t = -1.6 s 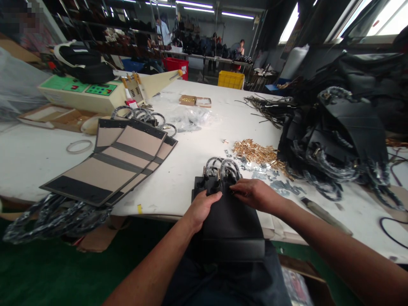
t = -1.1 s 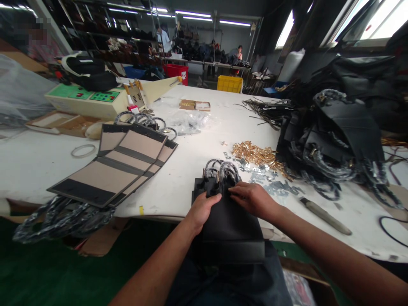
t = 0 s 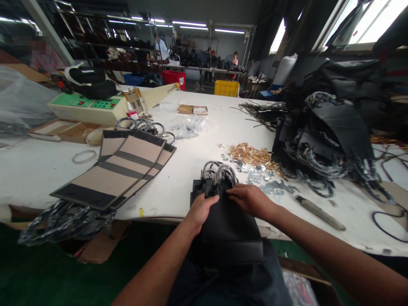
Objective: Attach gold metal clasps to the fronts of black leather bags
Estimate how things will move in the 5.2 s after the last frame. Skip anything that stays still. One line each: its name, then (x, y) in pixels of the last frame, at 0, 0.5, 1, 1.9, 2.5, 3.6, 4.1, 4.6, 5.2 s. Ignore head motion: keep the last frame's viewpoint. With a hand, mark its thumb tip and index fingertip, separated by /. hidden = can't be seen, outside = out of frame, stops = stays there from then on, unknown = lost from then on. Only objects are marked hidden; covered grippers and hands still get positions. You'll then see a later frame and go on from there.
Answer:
black leather bag panel with handle: (228, 222) (229, 221) (229, 222) (231, 219) (235, 210) (227, 223) (224, 225) (221, 227) (219, 228)
small gold stud clasp: hidden hidden hidden hidden hidden (221, 204) (220, 208) (221, 194) (220, 195)
left hand: (221, 196)/(222, 195) (221, 196)/(222, 195) (221, 196)/(223, 195) (221, 191)/(216, 184) (224, 189)/(218, 191) (210, 184)/(213, 190) (209, 187)/(210, 189) (208, 191)/(209, 190) (210, 193)/(211, 192)
right hand: (231, 197)/(225, 195) (229, 197)/(226, 197) (228, 198)/(224, 199) (243, 186)/(238, 181) (267, 166)/(266, 167) (225, 204)/(222, 202) (225, 209)/(221, 207) (219, 197)/(222, 197) (219, 197)/(223, 200)

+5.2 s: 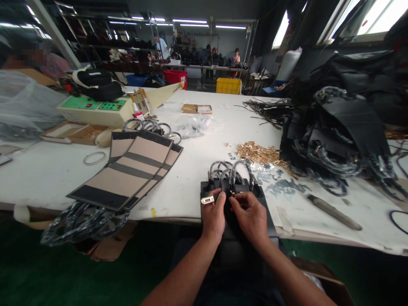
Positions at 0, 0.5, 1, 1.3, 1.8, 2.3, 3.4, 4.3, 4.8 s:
black leather bag panel with handle: (233, 228) (233, 229) (234, 229) (233, 227) (237, 221) (246, 207) (240, 204) (242, 209) (245, 217)
left hand: (222, 193)/(222, 192) (221, 194)/(223, 191) (222, 195)/(225, 191) (223, 194)/(224, 191) (222, 185)/(221, 184) (232, 181)/(226, 178) (224, 184)/(223, 184) (225, 182)/(224, 182) (227, 182)/(231, 184)
right hand: (231, 197)/(235, 199) (231, 198)/(229, 194) (231, 197)/(231, 191) (232, 196)/(228, 192) (239, 193)/(234, 182) (292, 169)/(287, 168) (279, 159)/(284, 158) (274, 167)/(271, 166) (275, 171)/(275, 167)

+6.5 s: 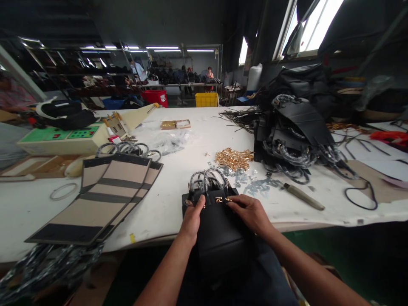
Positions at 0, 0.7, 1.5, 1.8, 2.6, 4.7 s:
black leather bag panel with handle: (222, 231) (225, 228) (226, 229) (226, 231) (226, 228) (224, 239)
gold twist-lock clasp: (219, 200) (222, 200) (222, 198) (222, 200) (223, 202) (221, 213)
small gold stud clasp: hidden hidden hidden hidden (209, 213) (207, 229)
small gold stud clasp: (228, 201) (240, 178) (244, 186) (240, 192) (240, 194) hidden
left hand: (203, 196)/(206, 192) (210, 198)/(210, 194) (209, 198)/(209, 195) (208, 199)/(209, 196) (216, 177)/(227, 190) (221, 203)/(225, 201)
right hand: (229, 202)/(226, 201) (239, 180)/(240, 181) (248, 191)/(248, 189) (240, 198)/(238, 191) (242, 196)/(240, 197) (242, 209)/(242, 212)

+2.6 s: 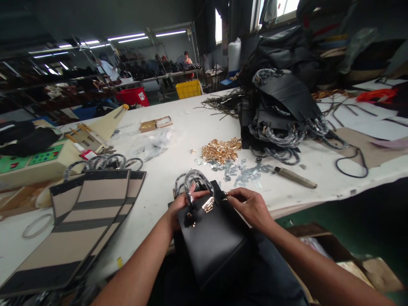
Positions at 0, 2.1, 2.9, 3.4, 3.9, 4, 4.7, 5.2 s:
black leather bag panel with handle: (214, 238) (214, 251) (212, 248) (212, 249) (212, 250) (212, 252) (217, 254) (217, 254)
gold twist-lock clasp: (209, 207) (208, 220) (207, 218) (210, 215) (209, 216) (209, 218) (212, 219) (213, 220)
small gold stud clasp: (194, 224) (193, 243) (192, 241) (196, 240) (195, 241) (196, 243) stops
left hand: (197, 182)/(213, 193) (207, 209)/(212, 205) unknown
right hand: (228, 197)/(227, 197) (230, 211)/(230, 215) (226, 209)/(226, 212) (224, 205)/(218, 200) (220, 206)/(216, 201) (220, 207)/(217, 203) (222, 209)/(218, 208) (223, 208)/(219, 206)

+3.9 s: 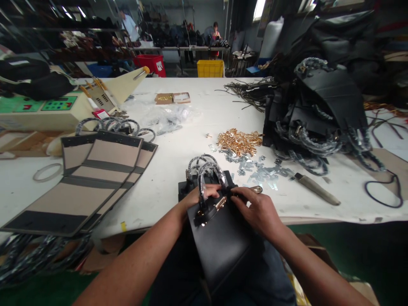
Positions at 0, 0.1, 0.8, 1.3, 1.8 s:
left hand: (220, 196)/(228, 192) (222, 200)/(230, 194) (222, 202)/(230, 200) stops
right hand: (236, 197)/(231, 191) (235, 198)/(231, 193) (236, 201)/(232, 198) stops

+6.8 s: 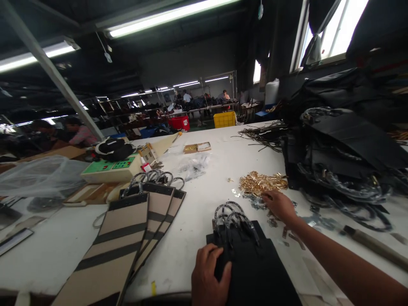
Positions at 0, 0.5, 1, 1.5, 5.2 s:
black leather bag panel with handle: (254, 274) (260, 298) outside outside (267, 287)
gold twist-lock clasp: hidden hidden (238, 252) (250, 248) hidden
left hand: (224, 262)/(223, 251) (220, 260)/(208, 239) (219, 260)/(212, 242) (235, 264)/(224, 243) (243, 243)/(240, 235)
right hand: (264, 195)/(262, 195) (270, 218)/(265, 213) (237, 257)/(238, 249) (256, 247)/(252, 231) (249, 233)/(247, 227)

